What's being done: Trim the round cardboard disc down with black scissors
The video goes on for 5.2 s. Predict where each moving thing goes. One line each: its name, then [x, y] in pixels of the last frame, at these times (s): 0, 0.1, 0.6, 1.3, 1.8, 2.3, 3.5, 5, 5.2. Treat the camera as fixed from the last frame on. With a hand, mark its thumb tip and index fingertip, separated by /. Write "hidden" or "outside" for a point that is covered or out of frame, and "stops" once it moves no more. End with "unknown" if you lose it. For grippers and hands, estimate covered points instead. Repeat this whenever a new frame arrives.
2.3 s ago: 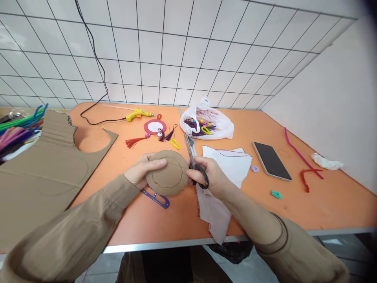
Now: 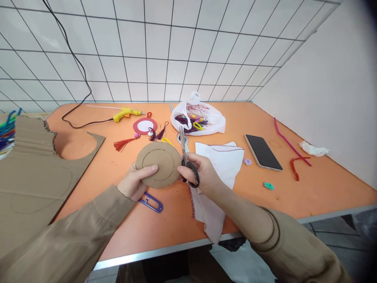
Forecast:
round cardboard disc: [158, 164] [158, 163] [144, 153] [143, 152] [143, 152] [143, 153] [145, 153] [151, 157] [144, 152]
black-handled scissors: [186, 159] [185, 158] [187, 169] [181, 175] [181, 176] [181, 176] [181, 174] [186, 162] [183, 165]
left hand: [160, 164]/[163, 155] [159, 163]/[163, 153] [144, 152]/[143, 139] [144, 151]/[143, 140] [145, 152]/[143, 142] [145, 153]/[142, 140] [145, 151]/[143, 142] [149, 151]/[152, 147] [143, 148]/[144, 144]
right hand: [176, 169]/[182, 169] [175, 168]/[181, 169] [189, 173]/[179, 177] [182, 183]/[175, 187] [174, 189]/[175, 185] [174, 193]/[177, 187] [174, 184]/[178, 186] [175, 175]/[173, 161] [173, 180]/[171, 163]

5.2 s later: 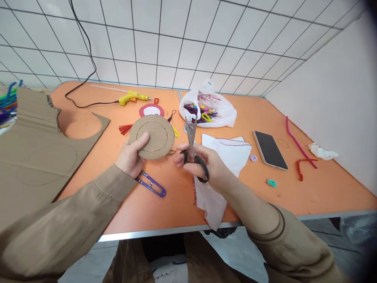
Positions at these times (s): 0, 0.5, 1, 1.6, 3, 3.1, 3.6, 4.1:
black-handled scissors: [192, 153] [191, 161] stops
right hand: [181, 167]/[179, 150] [196, 167]/[178, 170] [196, 167]/[176, 168] [194, 169]/[177, 171] [198, 168]/[173, 165] stops

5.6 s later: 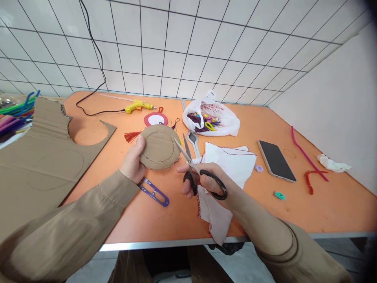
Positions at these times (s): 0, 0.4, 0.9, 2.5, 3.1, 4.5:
round cardboard disc: [159, 147] [159, 146] [158, 145] [157, 152] [156, 153] [156, 156]
black-handled scissors: [195, 169] [196, 168] [196, 166] [191, 175] [191, 176] [190, 178]
left hand: [144, 130]/[163, 131] [144, 130]/[163, 130] [143, 131]/[157, 131] [154, 143]/[158, 138] [156, 143]/[157, 142] [156, 144]/[157, 144]
right hand: [202, 178]/[178, 173] [203, 178]/[178, 171] [201, 174]/[179, 170] [192, 181]/[180, 182] [190, 186]/[181, 186] [181, 193]/[185, 189]

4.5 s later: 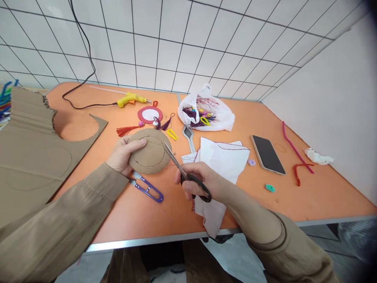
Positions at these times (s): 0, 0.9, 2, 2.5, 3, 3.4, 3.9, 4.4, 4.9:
right hand: [175, 190]/[179, 185] [177, 188]/[179, 184] [177, 189]/[182, 185] [175, 187]/[184, 185] [195, 191]/[176, 185] [190, 188]/[169, 170] [187, 182]/[174, 174] [187, 182]/[173, 174] [185, 182]/[177, 174]

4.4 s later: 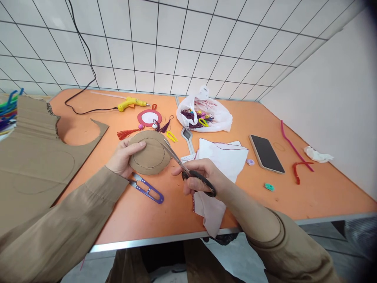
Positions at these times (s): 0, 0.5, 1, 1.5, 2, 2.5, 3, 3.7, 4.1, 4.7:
right hand: [185, 183]/[173, 175] [183, 182]/[176, 175] [180, 180]/[176, 176] [179, 182]/[177, 176] [179, 181]/[178, 177] [178, 182]/[179, 179] [178, 184]/[178, 181] [180, 181]/[176, 180] [179, 183]/[178, 181] [175, 183]/[184, 185]

